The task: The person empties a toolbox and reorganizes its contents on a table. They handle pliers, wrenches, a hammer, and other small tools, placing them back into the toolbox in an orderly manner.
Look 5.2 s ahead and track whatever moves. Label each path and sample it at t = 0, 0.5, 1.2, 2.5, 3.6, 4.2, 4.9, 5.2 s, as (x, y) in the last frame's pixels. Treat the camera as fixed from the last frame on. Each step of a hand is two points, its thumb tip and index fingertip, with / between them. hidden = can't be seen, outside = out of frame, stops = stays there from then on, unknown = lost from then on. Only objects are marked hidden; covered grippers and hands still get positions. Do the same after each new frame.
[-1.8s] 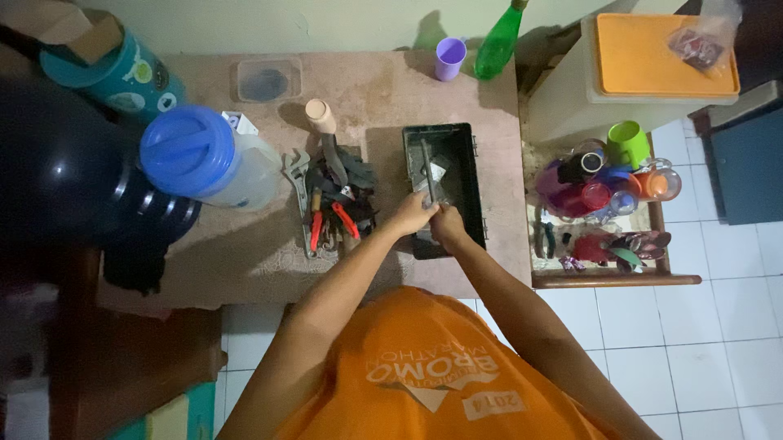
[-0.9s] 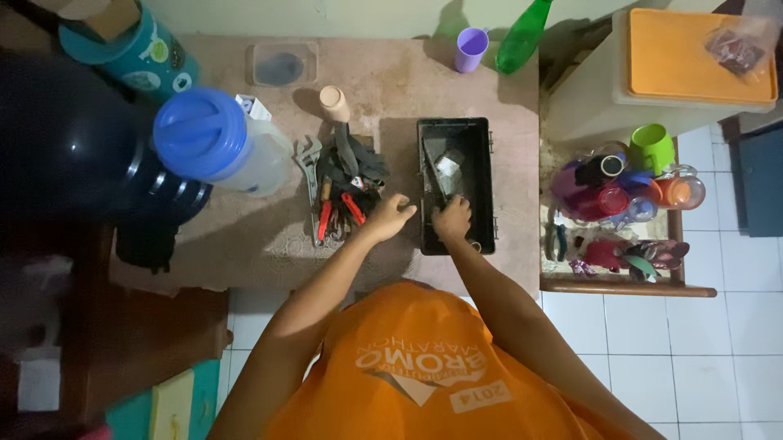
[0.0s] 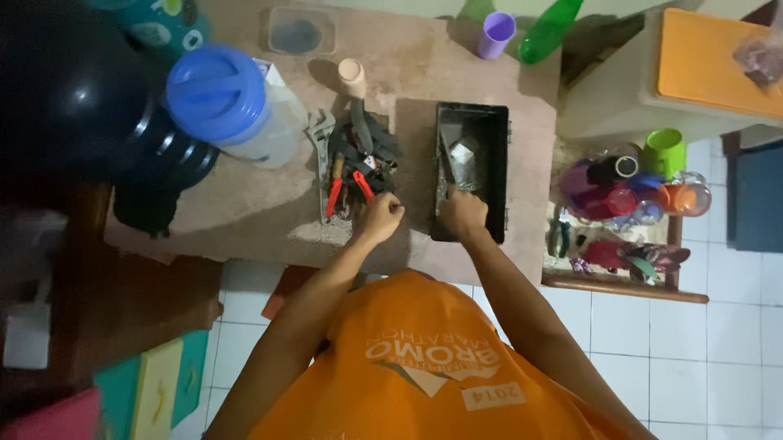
wooden-handled file: (338, 163) (337, 161) (350, 124) (426, 159) (448, 164) (434, 163) (417, 156) (426, 136)
black strap: (373, 136) (373, 136) (395, 109) stops
left hand: (400, 209)/(395, 205) (345, 158)/(341, 167) (346, 150)/(342, 144) (373, 165)/(370, 159) (426, 172)/(408, 166) (414, 172)/(410, 148) (400, 158)/(406, 145) (408, 164)/(408, 159)
right hand: (445, 202)/(452, 197) (361, 193)/(368, 193) (378, 154)/(394, 129) (431, 169)/(429, 178) (450, 154)/(450, 178) (474, 149)/(448, 166) (419, 183)/(423, 131) (427, 181)/(421, 135)

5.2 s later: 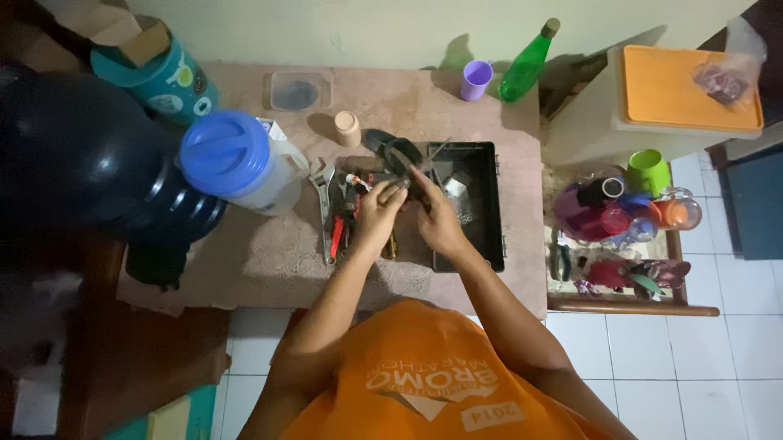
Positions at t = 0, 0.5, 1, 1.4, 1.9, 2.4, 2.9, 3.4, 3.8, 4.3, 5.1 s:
wooden-handled file: (416, 169) (444, 185) (452, 188) (439, 197) (440, 190) hidden hidden hidden hidden hidden hidden
glue tube: (358, 183) (358, 183) (358, 183) (358, 183) (358, 183) (355, 185) (347, 187) (369, 188) (389, 195) (441, 200) (433, 230)
left hand: (402, 195)/(402, 191) (438, 205)/(434, 202) (406, 238)/(405, 240) (408, 246)/(407, 248) (382, 242)/(382, 242) (331, 238)/(332, 237) (352, 207)/(349, 203) (377, 198)/(385, 196) (381, 197)/(386, 201) (423, 200)/(425, 199) (390, 245)/(386, 241)
right hand: (421, 209)/(412, 168) (444, 203)/(445, 204) (465, 201)/(464, 194) (455, 206)/(451, 202) (438, 195)/(442, 188) (371, 219)/(369, 203) (371, 210)/(360, 198) (389, 211)/(381, 207) (386, 226)/(389, 217) (440, 218)/(438, 218) (433, 244)/(447, 236)

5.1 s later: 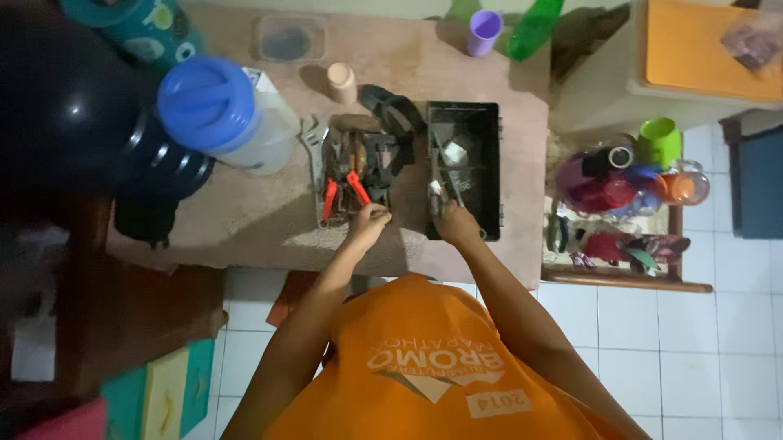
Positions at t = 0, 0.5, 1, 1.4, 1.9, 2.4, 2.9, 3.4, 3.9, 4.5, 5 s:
red-handled snips: (343, 183) (342, 181) (343, 177) (343, 163) (355, 159) (372, 153) (376, 139) (377, 151) (369, 163) (386, 150) (394, 148)
left hand: (390, 214)/(387, 209) (344, 199)/(334, 196) (347, 195)/(341, 197) (345, 174)/(341, 181) (348, 167)/(352, 171) (365, 166)/(365, 173) (373, 158)/(375, 156) (403, 172)/(375, 142) (368, 175)/(379, 174) (374, 166)/(382, 177) (383, 164)/(395, 162)
right hand: (435, 215)/(450, 207) (373, 204)/(386, 210) (368, 201)/(374, 210) (379, 191)/(376, 192) (390, 172)/(378, 175) (393, 164)/(384, 170) (394, 152)/(390, 166) (391, 180)/(395, 174) (391, 188)/(402, 167) (409, 168)/(409, 173) (412, 165)/(408, 169)

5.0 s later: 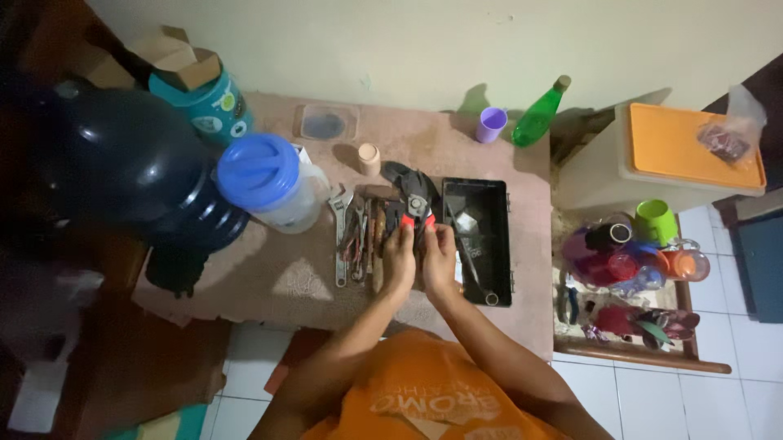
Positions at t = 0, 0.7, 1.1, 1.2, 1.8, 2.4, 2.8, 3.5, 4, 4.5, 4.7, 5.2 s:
red-handled snips: (417, 210) (421, 224) (430, 228) (430, 228) (421, 224) (420, 220) (445, 224) (463, 230) (458, 225) (464, 228) stops
rusty metal rod: hidden hidden hidden hidden hidden hidden hidden hidden hidden hidden (363, 248) (401, 198)
left hand: (405, 225)/(414, 225) (409, 231)/(403, 235) (420, 239)/(412, 233) (425, 243)/(424, 241) (408, 236)/(414, 246) (401, 233)/(416, 238) (428, 231)/(428, 242) (402, 266)/(398, 278) (365, 268)/(358, 267) (362, 250)/(362, 257) (366, 251)/(364, 261) (380, 236)/(383, 232)
right hand: (430, 227)/(426, 231) (431, 255)/(403, 243) (422, 249)/(424, 234) (425, 251)/(439, 224) (423, 251)/(429, 223) (424, 236)/(431, 236) (455, 239)/(456, 230) (474, 229)/(477, 237) (461, 237)/(475, 220) (395, 255)/(400, 242) (388, 247)/(387, 242) (389, 236)/(391, 238)

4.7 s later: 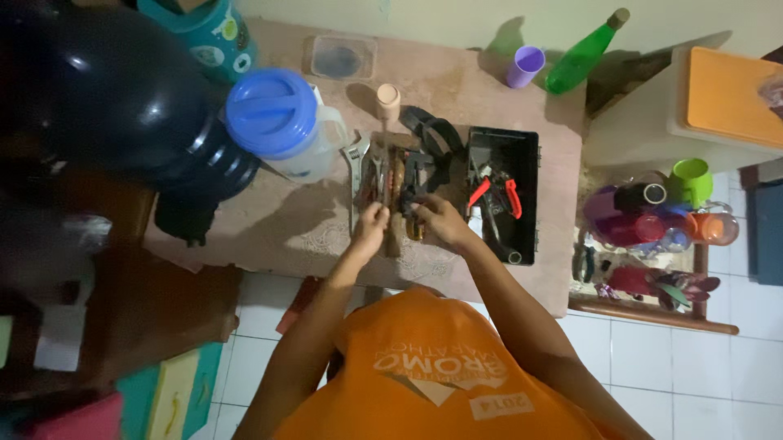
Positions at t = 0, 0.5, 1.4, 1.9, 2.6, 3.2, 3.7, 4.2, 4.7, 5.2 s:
rusty metal rod: (384, 205) (432, 154) (439, 154) (433, 162) (442, 156) (486, 169) (484, 177) hidden hidden hidden
left hand: (387, 209)/(385, 218) (408, 196)/(410, 191) (441, 156)/(443, 153) (443, 160)/(443, 149) (442, 159)/(446, 148) (471, 197)/(466, 192) (433, 220)/(425, 218) (376, 207)/(369, 205) (379, 185)/(366, 178) (361, 170)/(369, 180)
right hand: (415, 207)/(412, 201) (418, 197)/(420, 199) (434, 199)/(429, 207) (433, 199)/(445, 201) (451, 196)/(442, 202) (487, 207)/(483, 194) (480, 196)/(483, 182) (467, 189)/(473, 176) (433, 218)/(431, 212) (434, 220)/(432, 215)

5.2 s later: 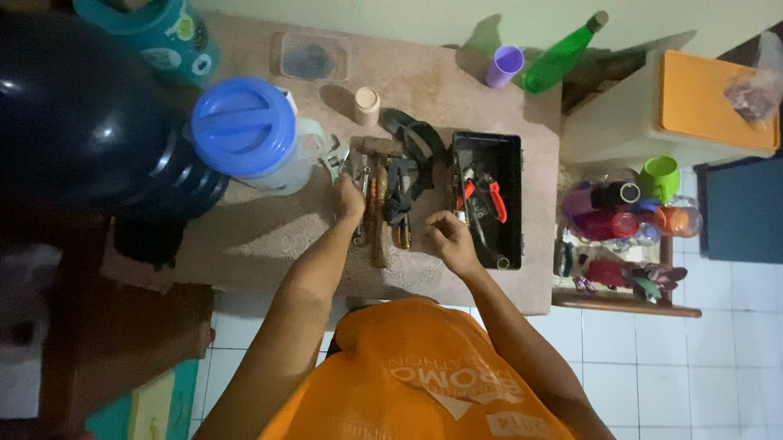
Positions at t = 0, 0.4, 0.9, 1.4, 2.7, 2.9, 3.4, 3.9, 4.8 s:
small slim metal tool: (351, 180) (411, 199) (421, 216) (435, 211) (406, 197) (388, 193) (489, 224) (473, 199) hidden
left hand: (347, 172)/(355, 183) (409, 196)/(415, 194) (421, 236)/(420, 233) (428, 225)/(423, 233) (397, 205)/(398, 199) (376, 184)/(381, 191) (477, 246)/(478, 250) (479, 238)/(473, 235) (357, 235)/(351, 216)
right hand: (431, 230)/(429, 225) (431, 205)/(413, 200) (428, 203)/(429, 215) (434, 213)/(427, 212) (408, 201)/(411, 208) (401, 216)/(393, 218) (504, 195)/(498, 193) (479, 191)/(471, 189) (444, 224)/(445, 203)

